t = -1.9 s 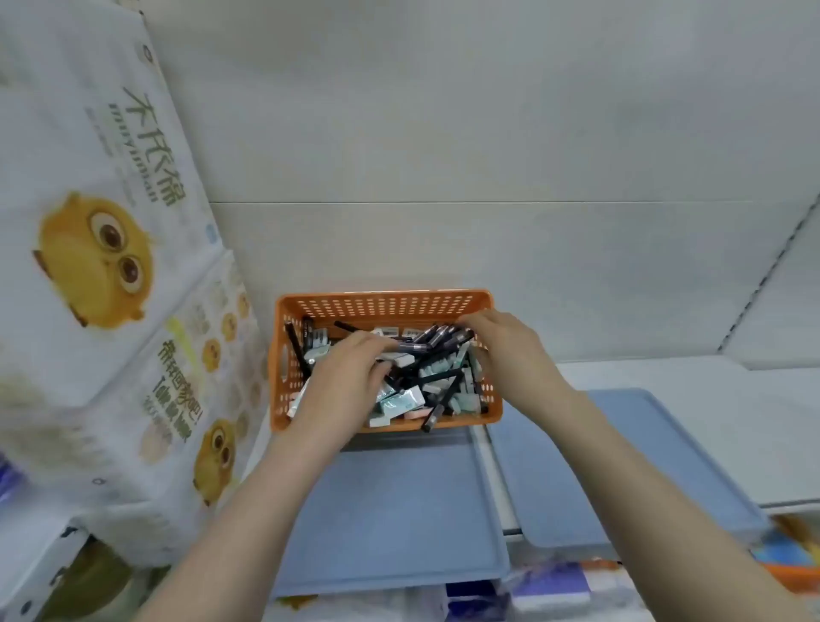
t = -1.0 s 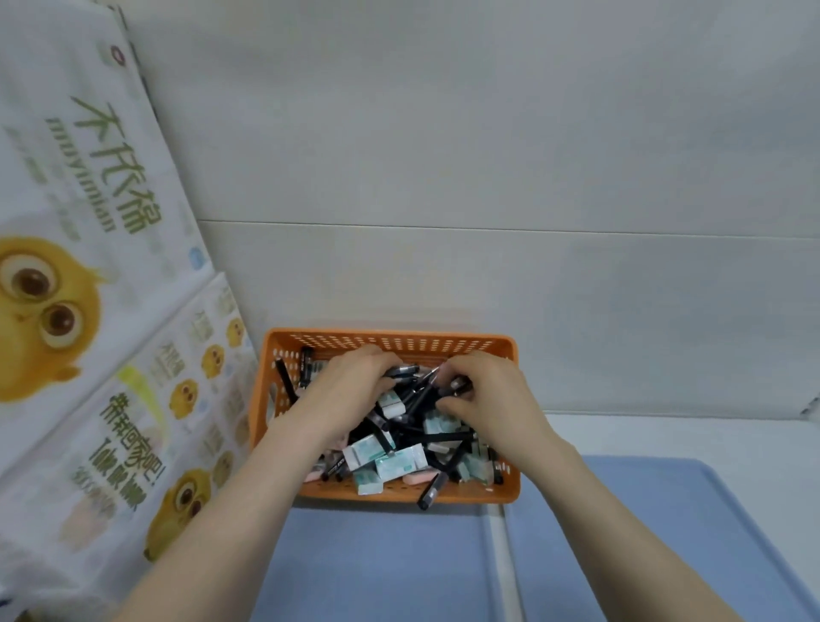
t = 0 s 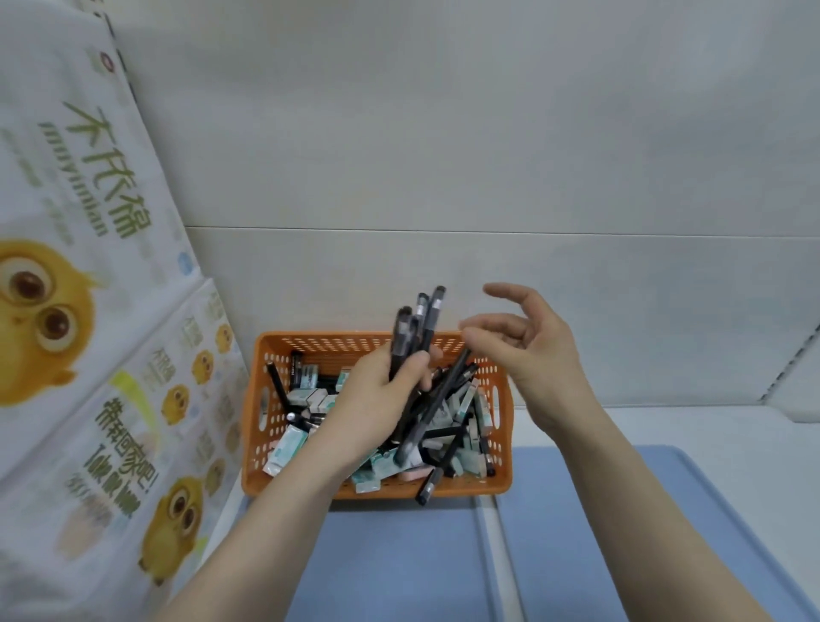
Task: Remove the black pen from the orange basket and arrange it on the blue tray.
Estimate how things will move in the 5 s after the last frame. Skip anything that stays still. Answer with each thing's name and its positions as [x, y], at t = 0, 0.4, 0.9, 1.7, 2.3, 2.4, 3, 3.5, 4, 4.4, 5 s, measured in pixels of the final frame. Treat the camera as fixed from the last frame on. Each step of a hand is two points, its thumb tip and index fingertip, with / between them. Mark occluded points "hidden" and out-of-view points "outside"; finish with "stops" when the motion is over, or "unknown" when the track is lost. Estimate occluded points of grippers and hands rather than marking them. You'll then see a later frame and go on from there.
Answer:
bunch of black pens: [413, 359] [387, 393] [422, 443] [365, 552] [304, 535] [309, 534] [295, 598] stops
bunch of black pens: hidden hidden hidden hidden hidden hidden [398, 407] [397, 362] [358, 372] [369, 413] [398, 476]
left hand: [425, 349]/[436, 376] [394, 354]/[422, 358] [442, 411]/[454, 422] [385, 607]/[341, 544] [315, 584]/[276, 537] [320, 580]/[297, 540] [380, 427]/[397, 398] [382, 352]/[381, 352] [329, 329]/[343, 311] [356, 364]/[370, 342] [400, 396]/[425, 391]
right hand: [465, 334]/[484, 292] [452, 392]/[448, 389] [432, 377]/[404, 357] [439, 431]/[423, 422] [451, 394]/[435, 388] [459, 388]/[441, 380] [404, 416]/[407, 373] [424, 370]/[432, 358] [467, 366]/[460, 354] [462, 370]/[453, 367] [403, 394]/[401, 377]

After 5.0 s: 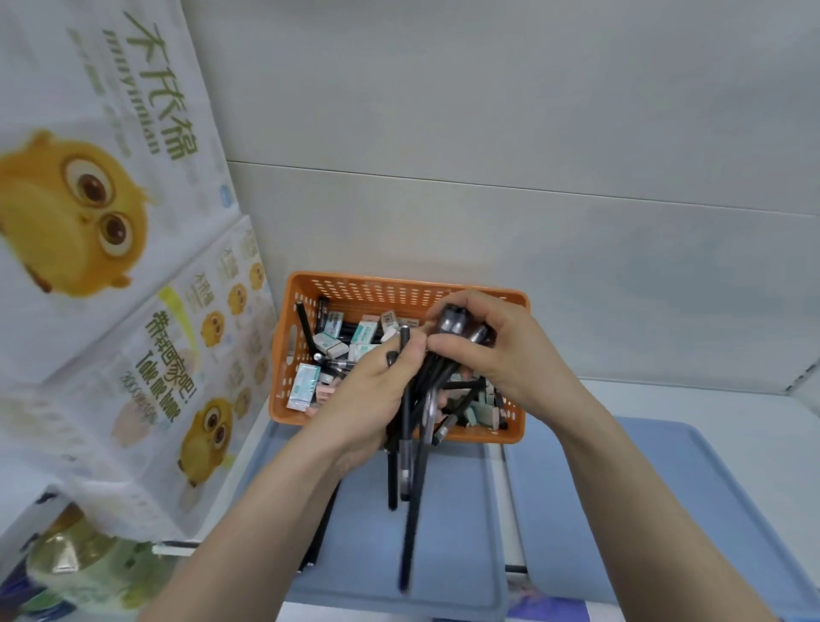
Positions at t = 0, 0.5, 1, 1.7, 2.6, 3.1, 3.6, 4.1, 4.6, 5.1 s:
bunch of black pens: [418, 410] [420, 409] [427, 391] [373, 347] [413, 365] [439, 429] [376, 472] [371, 489] stops
left hand: [426, 337]/[450, 337] [466, 401]/[411, 324] [461, 402]/[462, 364] [349, 283]/[367, 311] [429, 396]/[435, 368] [342, 484]/[339, 462] [317, 511]/[319, 467] [329, 513]/[319, 471] [368, 565]/[346, 470] outside
right hand: [429, 335]/[429, 319] [425, 372]/[437, 364] [468, 300]/[469, 308] [470, 328]/[446, 329] [381, 382]/[391, 360] [422, 440]/[438, 446] [378, 517]/[403, 457] [357, 514]/[382, 506] outside/[445, 590] outside

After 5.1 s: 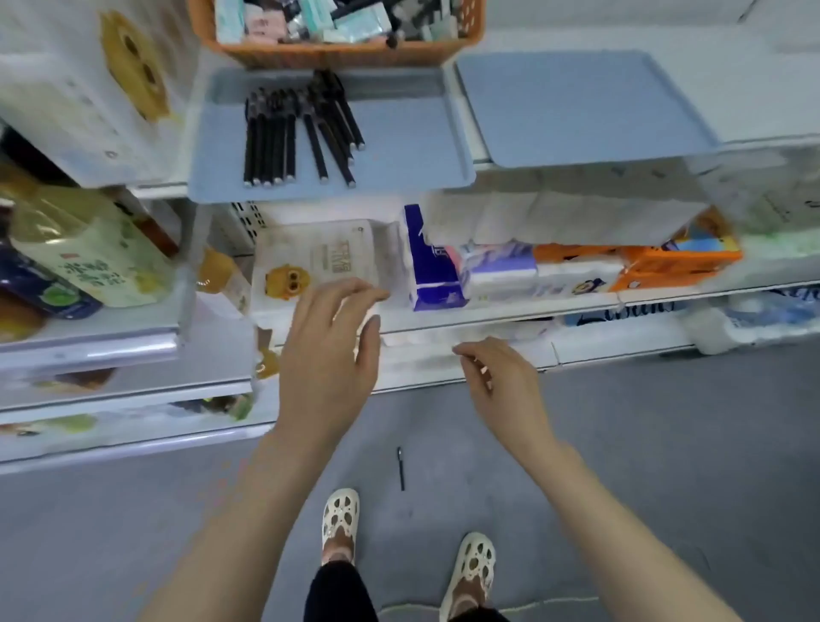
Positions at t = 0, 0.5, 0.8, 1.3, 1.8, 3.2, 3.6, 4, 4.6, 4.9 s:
single black pen: [401, 468] [401, 468] [401, 468] [397, 462] [429, 417] hidden hidden hidden hidden hidden
bunch of black pens: hidden hidden hidden hidden hidden hidden hidden [390, 6] outside outside
left hand: [366, 315]/[378, 290] [372, 512]/[380, 495] [363, 495]/[369, 482] [364, 487]/[365, 467] [401, 436]/[402, 424] [327, 129]/[320, 89] [329, 91]/[317, 93] outside outside outside
right hand: [470, 357]/[457, 350] [447, 492]/[446, 482] [417, 486]/[417, 481] [400, 474]/[404, 472] [432, 434]/[436, 435] [340, 109]/[331, 85] [342, 85]/[330, 87] [411, 20]/[396, 17] outside outside

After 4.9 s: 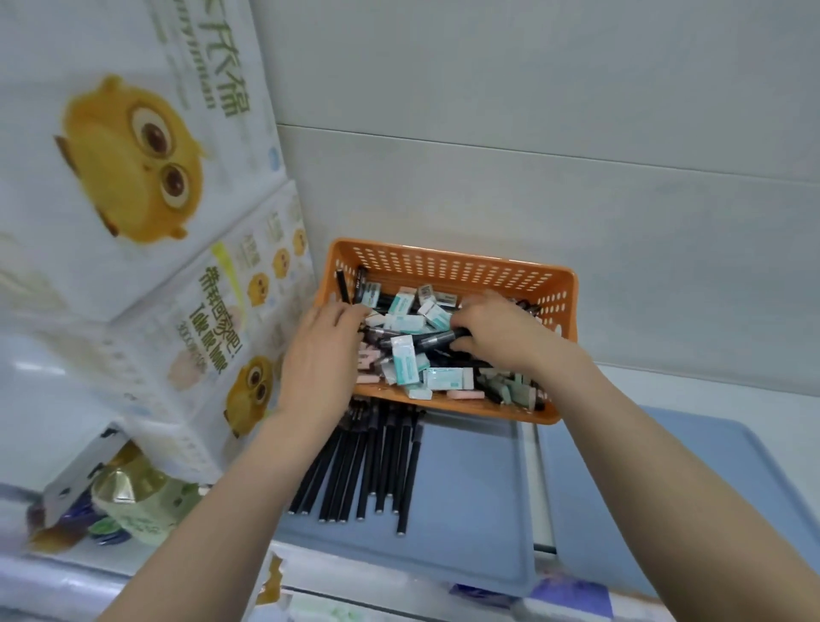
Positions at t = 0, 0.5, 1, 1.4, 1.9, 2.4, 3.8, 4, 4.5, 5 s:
bunch of black pens: [442, 339] [458, 288] [435, 289] [439, 328] [473, 435] [440, 465] [434, 472] stops
bunch of black pens: hidden hidden hidden hidden hidden hidden hidden [411, 331] [422, 329] [447, 288]
left hand: [353, 340]/[363, 311] [381, 306]/[399, 270] [415, 332]/[415, 289] [394, 347]/[408, 329] [417, 456]/[423, 427] [418, 493]/[396, 439] [366, 345]/[386, 315] [377, 331]/[386, 315] [386, 312]/[401, 301] [378, 334]/[362, 287]
right hand: [448, 339]/[462, 339] [464, 303]/[454, 308] [427, 294]/[433, 314] [435, 354]/[440, 361] [497, 461]/[498, 451] [427, 467]/[443, 447] [433, 329]/[434, 324] [423, 339]/[417, 318] [421, 351]/[423, 339] [431, 288]/[422, 289]

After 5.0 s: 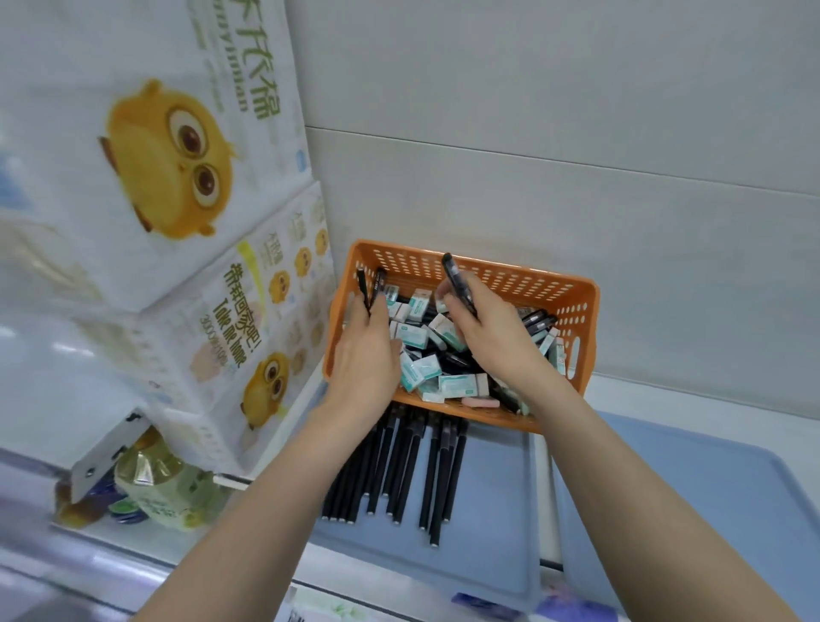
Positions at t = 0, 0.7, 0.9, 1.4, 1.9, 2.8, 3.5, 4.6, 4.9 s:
bunch of black pens: [464, 295] [484, 310] [492, 302] [501, 333] [482, 346] [478, 444] [458, 481] stops
bunch of black pens: hidden hidden hidden hidden hidden [518, 341] [518, 341] [479, 331] [490, 326]
left hand: [393, 337]/[380, 289] [422, 288]/[436, 272] [421, 333]/[446, 323] [474, 360]/[467, 340] [481, 374]/[498, 364] [456, 495]/[451, 449] [428, 430]/[439, 418] [468, 352]/[467, 305] [480, 346]/[479, 291]
right hand: [448, 294]/[439, 294] [473, 314]/[469, 324] [479, 294]/[463, 302] [475, 313]/[457, 331] [502, 309]/[477, 332] [477, 465]/[484, 438] [470, 442]/[465, 446] [528, 330]/[524, 326] [551, 325]/[545, 311]

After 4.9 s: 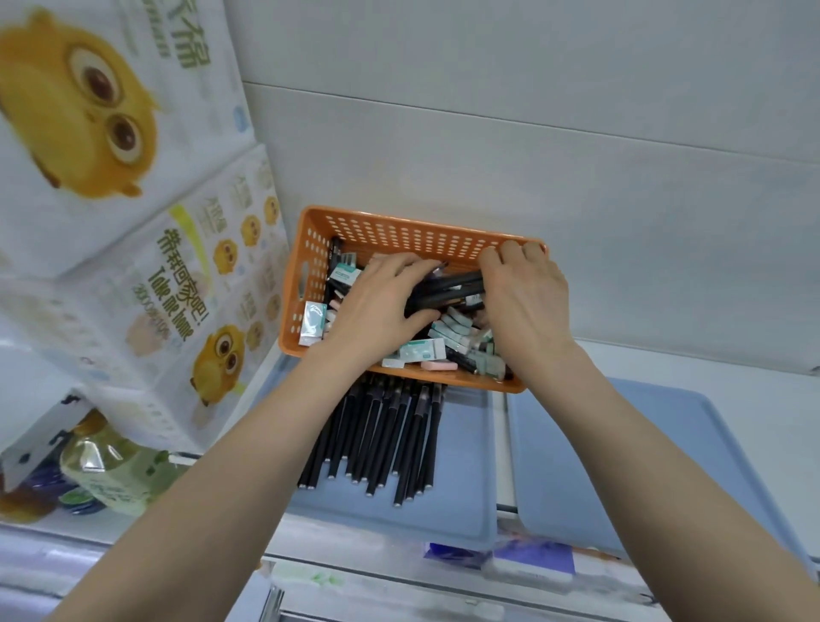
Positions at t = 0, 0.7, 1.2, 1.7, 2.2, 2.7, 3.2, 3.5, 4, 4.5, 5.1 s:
bunch of black pens: [446, 290] [416, 286] [400, 424] [390, 415] [392, 441] stops
bunch of black pens: hidden hidden hidden hidden hidden hidden hidden [423, 300] [435, 298] [366, 244] [372, 236]
left hand: [437, 311]/[434, 256] [422, 308]/[435, 323] [397, 430]/[373, 432] [390, 421]/[363, 382] [386, 386]/[362, 391] [376, 312]/[373, 291] [365, 303]/[367, 282] [375, 300]/[377, 276] [421, 306]/[420, 280] [381, 248]/[390, 252] [383, 247]/[391, 238]
right hand: [505, 287]/[498, 273] [441, 266]/[443, 234] [448, 319]/[436, 307] [445, 324]/[435, 312] [455, 322]/[443, 302] [416, 326]/[436, 299] [414, 332]/[436, 312] [420, 321]/[432, 293] [444, 298]/[438, 286] [431, 305]/[438, 278] [443, 272]/[444, 267]

